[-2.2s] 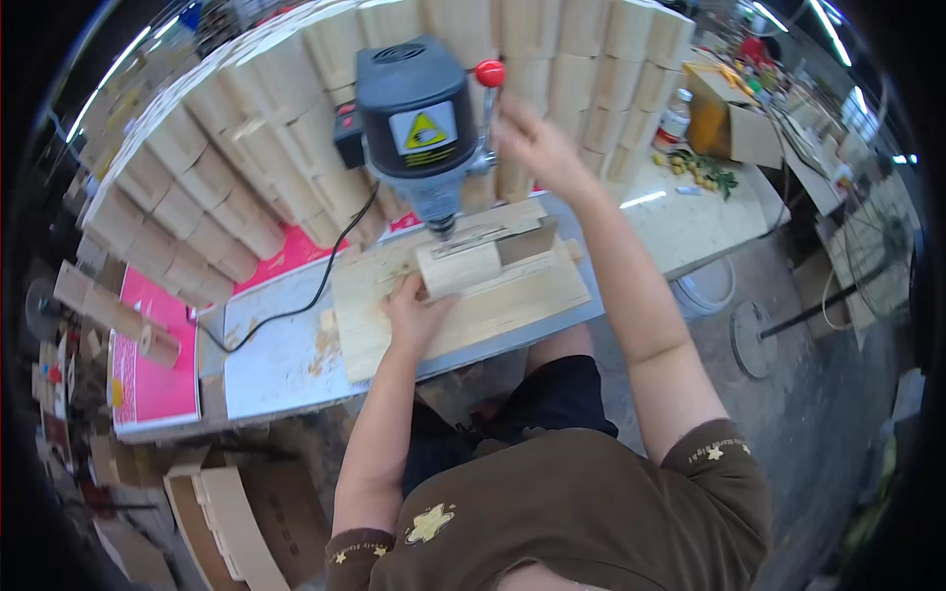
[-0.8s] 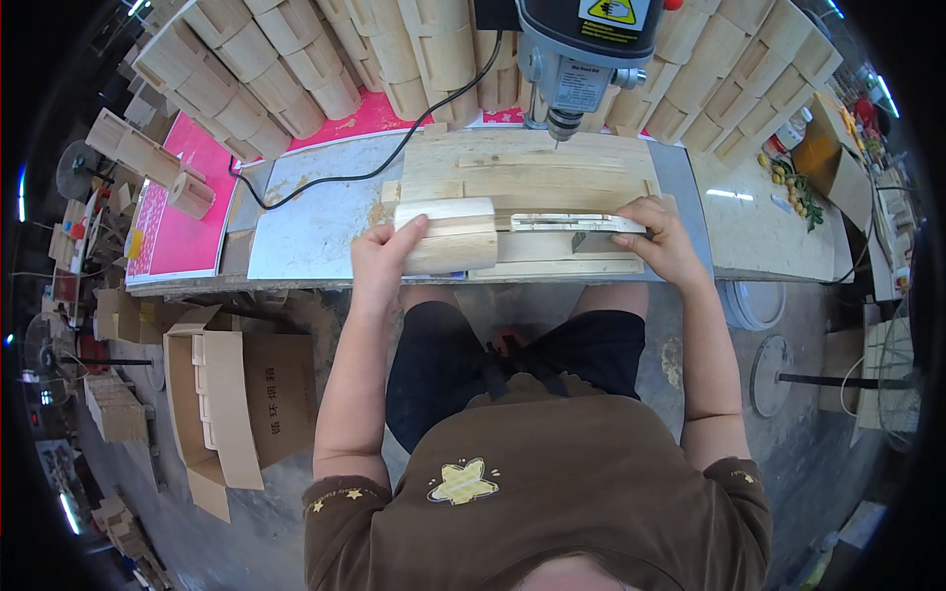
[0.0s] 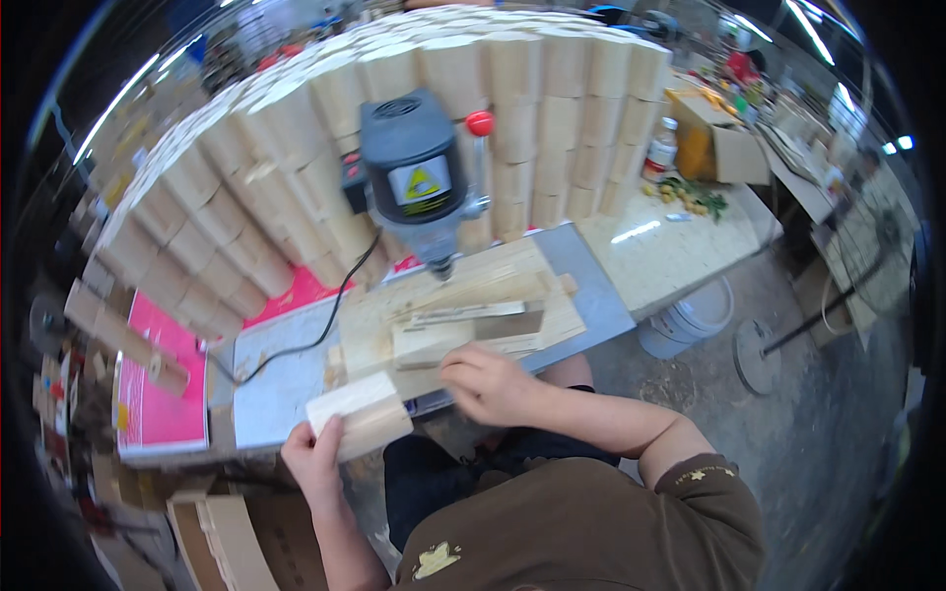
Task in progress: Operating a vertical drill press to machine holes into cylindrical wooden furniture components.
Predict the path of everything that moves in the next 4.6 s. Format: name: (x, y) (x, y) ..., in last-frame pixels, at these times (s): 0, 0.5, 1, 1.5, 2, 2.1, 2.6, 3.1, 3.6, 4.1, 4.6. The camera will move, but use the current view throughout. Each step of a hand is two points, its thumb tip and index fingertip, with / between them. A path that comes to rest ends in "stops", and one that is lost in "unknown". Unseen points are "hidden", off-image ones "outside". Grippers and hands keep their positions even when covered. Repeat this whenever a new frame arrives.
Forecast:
grooved wooden cylinder: (359, 417) (358, 417) (346, 387) (369, 392) (382, 388) (391, 389) (425, 347) (440, 305) (428, 313) stops
wooden drilling jig with slotted guide: (503, 325) (503, 325) (478, 324) (488, 353) (487, 355) (487, 358) (480, 334) (484, 292) stops
drill press feed lever with red knob: (479, 124) (479, 124) (479, 124) (479, 124) (479, 124) (479, 124) (479, 124) (479, 124) (479, 124) (505, 185) (506, 275)
left hand: (334, 420)/(327, 445) (325, 414)/(330, 411) (309, 381)/(319, 382) (342, 388)/(343, 384) (352, 380)/(360, 387) (362, 382)/(367, 390) (402, 349)/(402, 352) (438, 359)/(407, 323) (423, 357)/(402, 323) stops
right hand: (451, 388)/(445, 375) (450, 358)/(453, 346) (486, 321)/(487, 295) (506, 346)/(496, 322) (523, 336)/(512, 321) (524, 339)/(513, 325) (496, 326)/(488, 309) (502, 283)/(498, 262) (509, 176)/(508, 143) (480, 173)/(498, 188) (488, 275)/(485, 265)

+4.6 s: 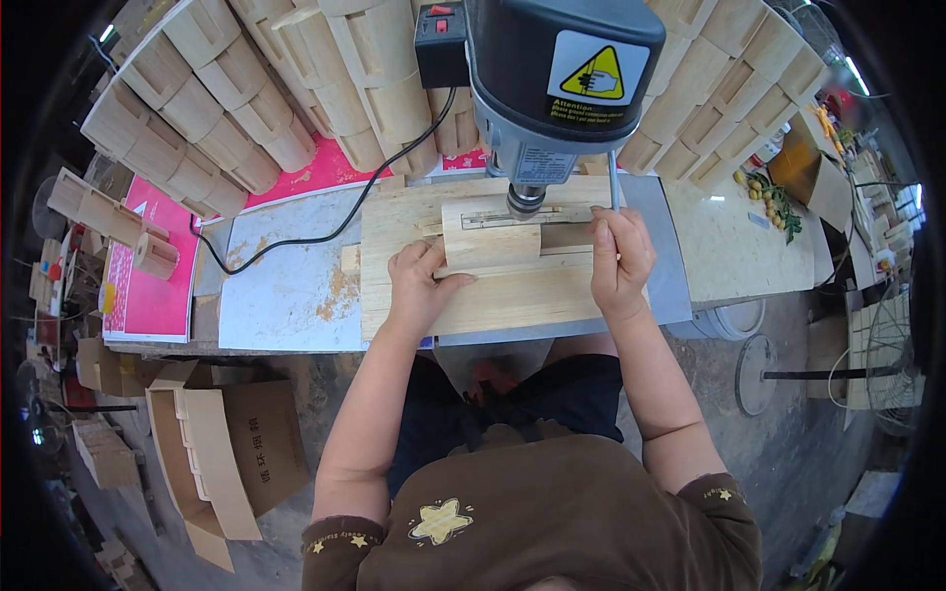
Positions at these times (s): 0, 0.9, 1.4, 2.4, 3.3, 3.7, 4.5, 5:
grooved wooden cylinder: (491, 235) (516, 236) (520, 231) (274, 273) (114, 269) (123, 241) stops
wooden drilling jig with slotted guide: (562, 235) (586, 233) (591, 231) (559, 343) (584, 330) (594, 333) (581, 335) (561, 333)
drill press feed lever with red knob: (618, 233) (651, 222) (662, 210) (658, 34) stops
left hand: (466, 282)/(457, 242) (491, 277)/(480, 248) (493, 274)/(483, 244) (238, 275)/(257, 259) (117, 267)/(102, 269) (125, 238)/(112, 237) (132, 159)/(105, 159) (338, 56)/(316, 34)
right hand: (598, 225)/(600, 212) (633, 210)/(629, 218) (644, 193)/(642, 192) (577, 306)/(574, 305) (603, 292)/(601, 289) (615, 296)/(617, 292) (601, 303)/(603, 296) (578, 305)/(580, 299)

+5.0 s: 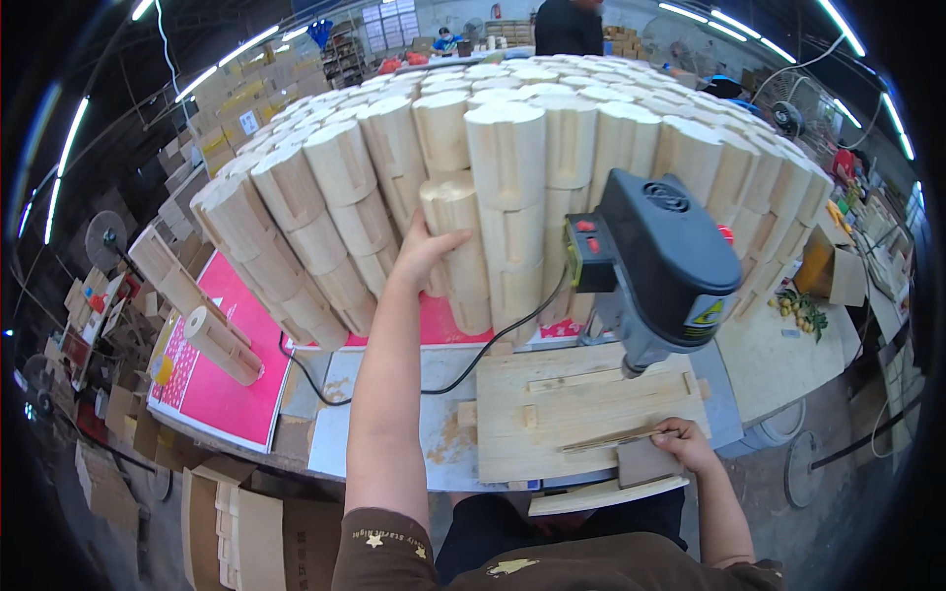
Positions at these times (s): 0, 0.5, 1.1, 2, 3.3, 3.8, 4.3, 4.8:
wooden drilling jig with slotted guide: (640, 465) (637, 479) (669, 437) (649, 421) (644, 381) (641, 382) (646, 380) (659, 378)
grooved wooden cylinder: (451, 210) (342, 285) (567, 475) (609, 431) (591, 391) (587, 391) (593, 391) (608, 388)
drill press feed lever with red knob: (724, 235) (724, 235) (724, 235) (724, 235) (721, 235) (699, 382) (742, 280) (738, 359)
left hand: (462, 231)/(434, 202) (330, 302)/(333, 274) (555, 501)/(550, 430) (605, 452)/(562, 397) (568, 424)/(557, 395) (566, 425)/(554, 393) (572, 426)/(561, 400) (585, 421)/(574, 397)
right hand: (653, 440)/(653, 436) (648, 454)/(644, 448) (709, 422)/(705, 406) (667, 418)/(670, 398) (692, 202)/(690, 200) (686, 369)/(683, 354) (709, 247)/(710, 261) (717, 329)/(711, 338)

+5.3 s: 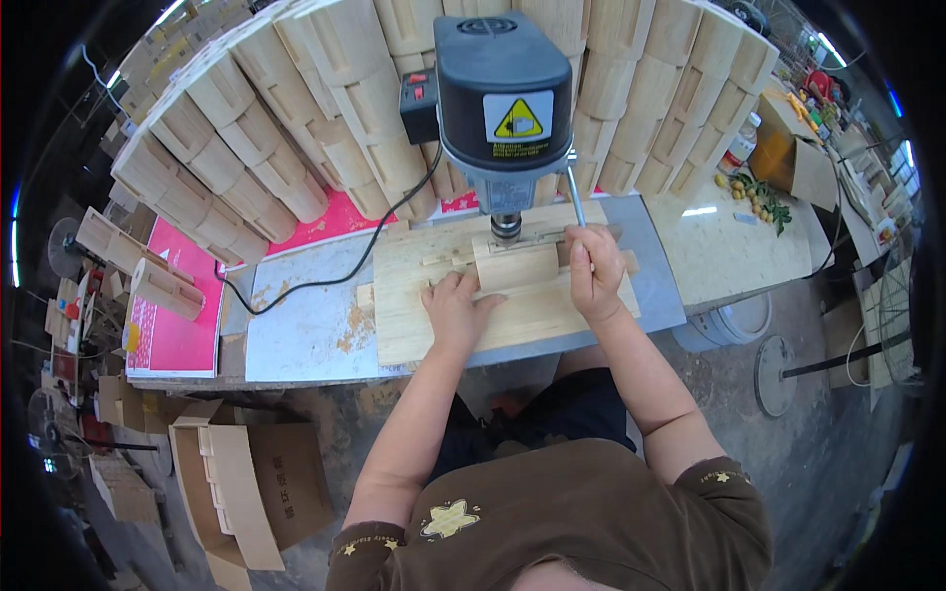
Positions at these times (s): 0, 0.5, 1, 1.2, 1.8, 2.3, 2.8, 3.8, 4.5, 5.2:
wooden drilling jig with slotted guide: (566, 254) (579, 251) (577, 317) (582, 355) (556, 337) (567, 297) (554, 253) (556, 254) (582, 251) (574, 251)
grooved wooden cylinder: (516, 260) (515, 257) (463, 314) (360, 348) (421, 355) (503, 298) (493, 258) (494, 259) (519, 256) (520, 256)
drill press feed lever with red knob: (587, 247) (591, 64) (586, 69) (586, 69) (586, 69) (586, 69) (586, 69) (588, 241) (603, 70) (592, 245)
left hand: (499, 300)/(480, 268) (500, 295)/(485, 270) (438, 342)/(427, 324) (327, 334)/(335, 342) (377, 334)/(390, 343) (492, 328)/(468, 299) (476, 303)/(453, 262) (477, 304)/(460, 270) (499, 301)/(485, 266) (499, 296)/(486, 274)
right hand: (578, 242)/(575, 230) (571, 57)/(570, 69) (595, 302)/(594, 287) (589, 327)/(588, 322) (601, 326)/(598, 305) (582, 291)/(582, 271) (562, 247)/(564, 222) (579, 233)/(575, 217) (585, 55)/(595, 73) (586, 234)/(581, 226)

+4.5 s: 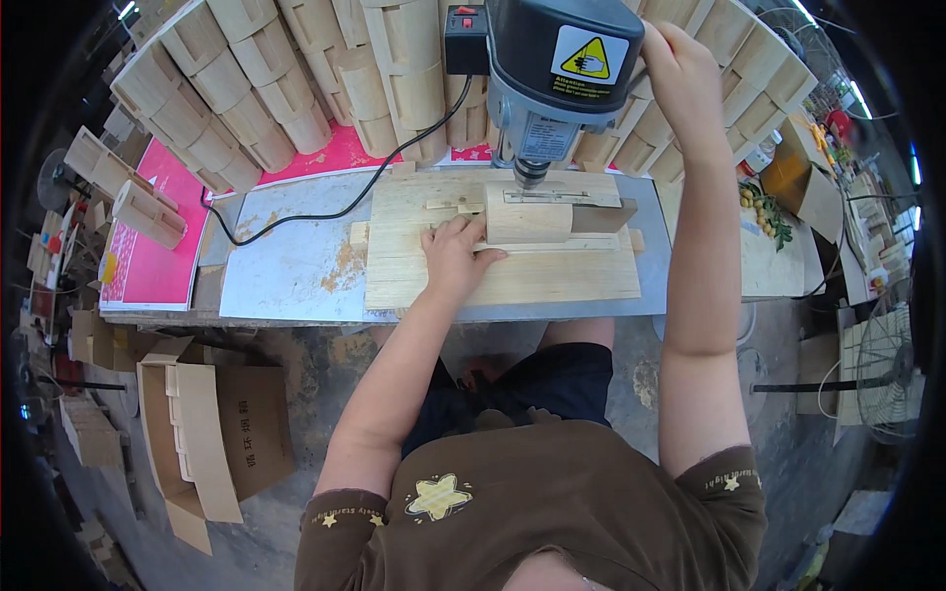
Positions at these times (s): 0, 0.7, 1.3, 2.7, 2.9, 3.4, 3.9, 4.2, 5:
wooden drilling jig with slotted guide: (593, 220) (584, 219) (590, 218) (564, 283) (579, 259) (560, 218) (562, 219) (556, 217) (590, 218)
grooved wooden cylinder: (528, 214) (528, 214) (527, 214) (492, 273) (517, 250) (499, 211) (494, 217) (487, 216) (523, 216)
drill press feed lever with red knob: (659, 44) (619, 209) (647, 36) (647, 36) (647, 36) (647, 36) (658, 47) (627, 188) (645, 42)
left hand: (499, 256)/(490, 219) (500, 252)/(490, 226) (505, 249)/(491, 215) (466, 276)/(456, 275) (496, 287)/(471, 245) (475, 258)/(457, 213) (471, 257)/(461, 223) (467, 259)/(456, 221) (499, 252)/(487, 223)
right hand: (643, 27)/(647, 47) (609, 198)/(605, 190) (615, 154)/(615, 130) (588, 281)/(588, 261) (594, 257)/(597, 236) (573, 210)/(580, 184) (637, 35)/(635, 48) (616, 183)/(613, 173) (630, 19)/(636, 33)

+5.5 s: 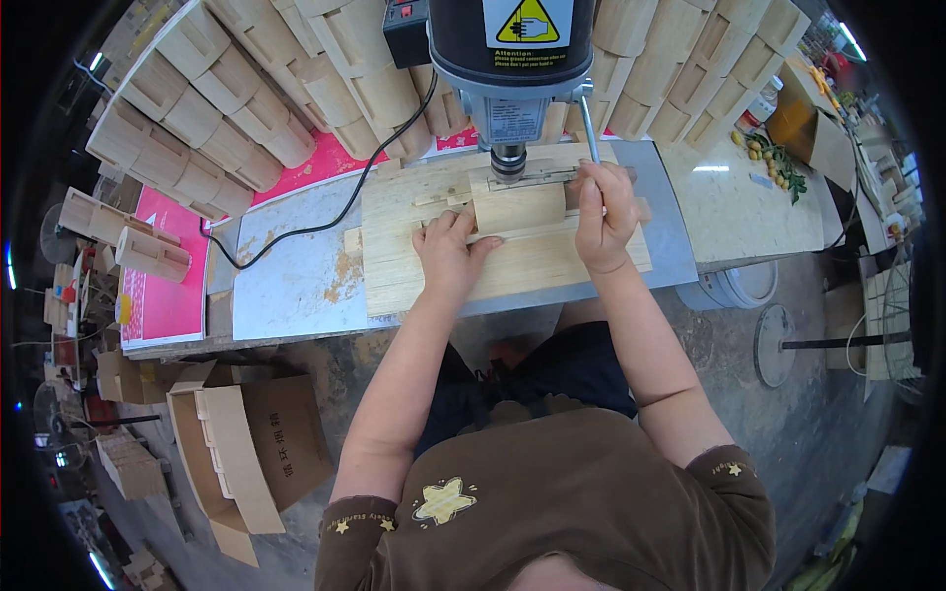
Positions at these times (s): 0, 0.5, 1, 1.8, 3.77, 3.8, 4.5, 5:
grooved wooden cylinder: (140, 250) (140, 250) (140, 250) (140, 250) (138, 255) (138, 257) (127, 274) (120, 253)
wooden drilling jig with slotted guide: (573, 197) (584, 196) (562, 236) (554, 269) (609, 272) (609, 272) (610, 281) (576, 295)
grooved wooden cylinder: (517, 199) (511, 208) (430, 260) (222, 323) (102, 242) (102, 243) (93, 262) (94, 246)
grooved wooden cylinder: (171, 263) (171, 263) (171, 263) (171, 263) (167, 270) (167, 271) (155, 283) (143, 260)
drill press feed lever with red knob: (600, 185) outside outside hidden hidden hidden hidden hidden
left hand: (495, 241)/(479, 213) (496, 243)/(480, 217) (436, 258)/(422, 224) (282, 307)/(248, 299) (175, 252)/(155, 273) (175, 254)/(155, 274) (161, 270)/(145, 286) (209, 184)/(178, 192)
right hand: (585, 179)/(582, 166) outside (598, 228)/(597, 205) (599, 259)/(600, 231) (643, 282)/(648, 253) (643, 280)/(648, 253) (642, 279)/(647, 260) (610, 293)/(612, 271)

